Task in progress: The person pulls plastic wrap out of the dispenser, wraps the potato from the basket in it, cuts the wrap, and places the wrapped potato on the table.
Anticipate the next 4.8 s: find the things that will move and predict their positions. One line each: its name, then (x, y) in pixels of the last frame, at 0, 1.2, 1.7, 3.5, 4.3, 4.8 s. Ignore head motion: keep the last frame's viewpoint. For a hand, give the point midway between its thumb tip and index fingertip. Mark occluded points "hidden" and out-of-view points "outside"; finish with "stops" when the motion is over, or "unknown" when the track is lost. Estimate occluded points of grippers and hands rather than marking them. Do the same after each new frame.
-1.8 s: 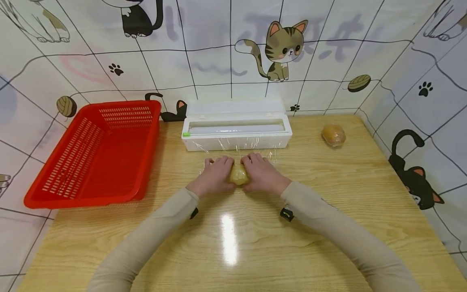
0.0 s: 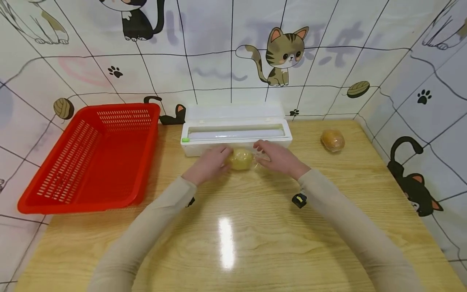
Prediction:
clear plastic wrap sheet: (242, 158) (239, 156) (219, 161) (238, 159) stops
left hand: (234, 159) (230, 149) (192, 138) stops
right hand: (257, 154) (253, 153) (223, 153) (290, 137) (290, 137) (278, 139)

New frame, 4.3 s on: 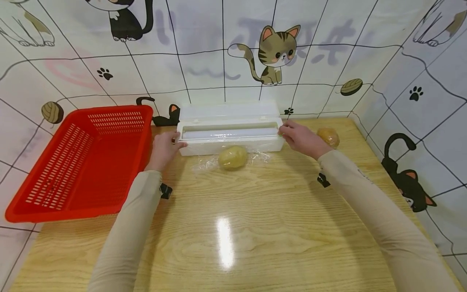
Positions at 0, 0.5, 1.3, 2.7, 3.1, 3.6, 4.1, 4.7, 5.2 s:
yellow potato: (233, 158) (233, 158) (233, 158) (231, 158) (229, 155) (228, 156) (227, 156) (225, 173) (226, 173)
clear plastic wrap sheet: (233, 159) (233, 159) (232, 157) (231, 156) (230, 153) (229, 154) (227, 155) (226, 172) (227, 172)
left hand: (186, 138) (185, 139) (195, 150) (210, 156) (206, 155) (208, 155) (205, 161) (222, 173) (217, 175)
right hand: (285, 136) (273, 139) (272, 151) (260, 152) (261, 149) (256, 152) (257, 156) (235, 173) (235, 175)

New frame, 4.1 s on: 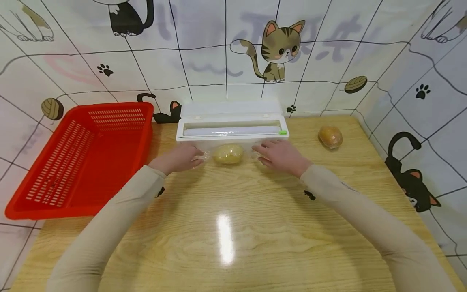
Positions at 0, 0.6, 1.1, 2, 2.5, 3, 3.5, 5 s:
yellow potato: (228, 154) (227, 172) (228, 172) (235, 171) stops
clear plastic wrap sheet: (229, 153) (227, 171) (228, 171) (238, 171) (240, 172) (241, 172) (241, 172) (237, 172)
left hand: (206, 160) (224, 172) (219, 173) (235, 166) (237, 166) (235, 169) stops
right hand: (259, 154) (236, 172) (237, 173) (253, 180) (252, 175) (252, 186) stops

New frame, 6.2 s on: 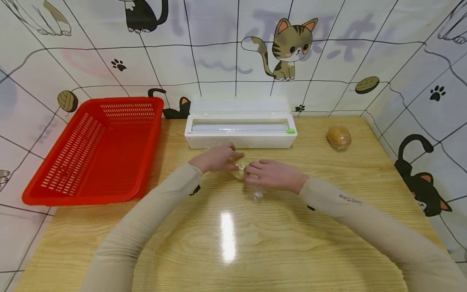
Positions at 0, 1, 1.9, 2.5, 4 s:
right hand: (255, 176) (251, 168) (247, 162) (246, 158) (250, 157)

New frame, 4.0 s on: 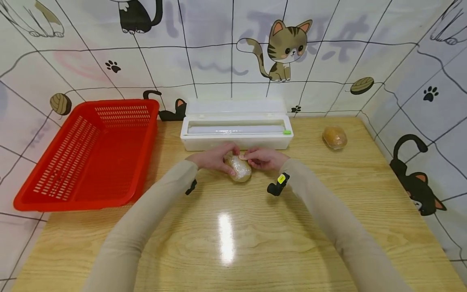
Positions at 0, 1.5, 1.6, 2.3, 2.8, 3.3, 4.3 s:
left hand: (240, 165) (240, 165) (240, 165) (240, 165) (222, 160) (224, 179) (239, 189)
right hand: (246, 158) (239, 168) (238, 168) (237, 172) (241, 164) (239, 161) (243, 159)

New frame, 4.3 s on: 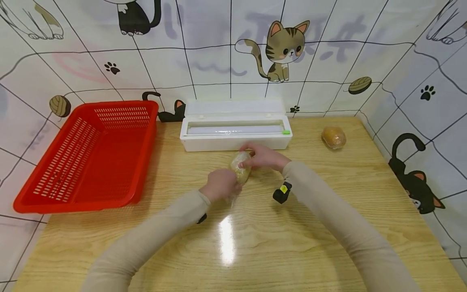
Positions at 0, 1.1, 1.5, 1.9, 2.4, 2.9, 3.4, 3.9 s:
left hand: (238, 189) (241, 182) (244, 177) (240, 173) (241, 178) (241, 165) (239, 160) (243, 159)

